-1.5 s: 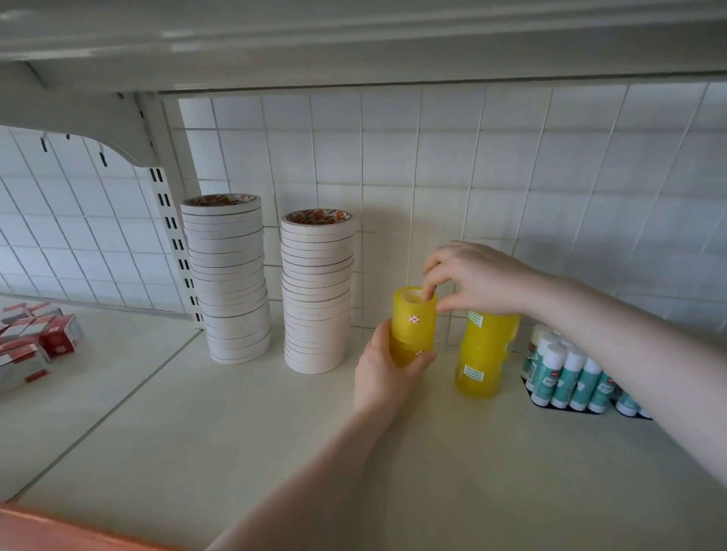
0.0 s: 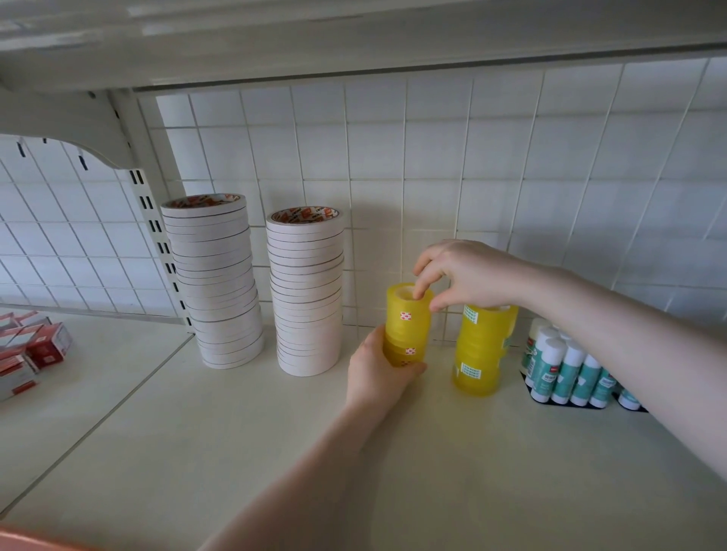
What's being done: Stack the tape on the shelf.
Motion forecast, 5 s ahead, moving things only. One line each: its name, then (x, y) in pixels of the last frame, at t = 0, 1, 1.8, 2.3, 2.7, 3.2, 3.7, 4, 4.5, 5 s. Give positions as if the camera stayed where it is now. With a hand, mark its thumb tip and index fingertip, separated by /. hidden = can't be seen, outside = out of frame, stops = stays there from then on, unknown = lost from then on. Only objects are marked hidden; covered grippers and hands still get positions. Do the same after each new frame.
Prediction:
left hand: (424, 360)/(396, 332) (427, 363)/(399, 336) (441, 354)/(389, 316) (434, 390)/(401, 371) (486, 369)/(439, 329) (508, 340)/(480, 325) (507, 356)/(474, 334) (501, 355)/(480, 342) (500, 354)/(479, 337) (509, 396)/(459, 358)
right hand: (423, 306)/(408, 296) (427, 307)/(406, 293) (440, 293)/(420, 279) (491, 294)/(491, 299) (491, 311)/(480, 308) (493, 314)/(482, 309) (492, 312)/(481, 308) (491, 312)/(480, 307) (491, 311)/(480, 306) (559, 305)/(543, 295)

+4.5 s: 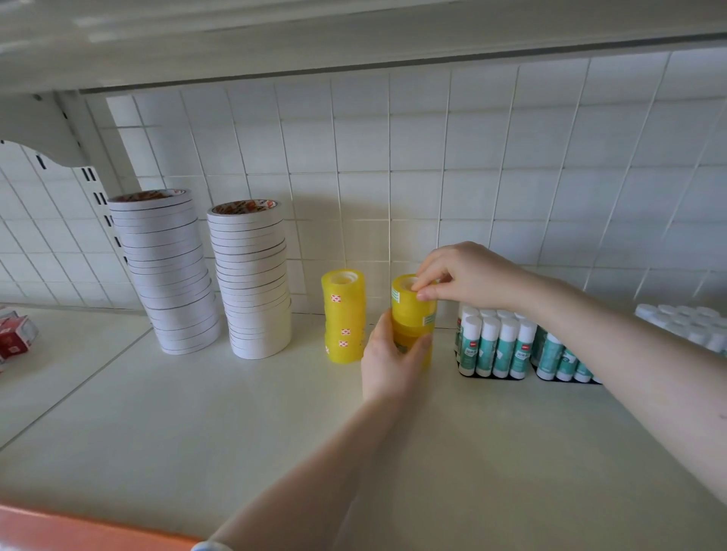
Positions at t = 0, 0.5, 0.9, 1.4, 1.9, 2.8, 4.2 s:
tray of green-and-white glue sticks: (566, 354) (566, 354) (566, 354) (566, 354) (573, 344) (577, 345) (586, 346)
left hand: (427, 332)/(411, 317) (432, 369)/(394, 337) (442, 394)/(400, 351) (557, 397)/(522, 336) (597, 356)/(574, 286) (604, 353)/(583, 306) (614, 354)/(587, 296)
right hand: (414, 292)/(407, 288) (470, 284)/(462, 276) (599, 334)/(594, 326) outside/(721, 317) (696, 355)/(675, 304) (703, 358)/(675, 304) (707, 352)/(688, 312)

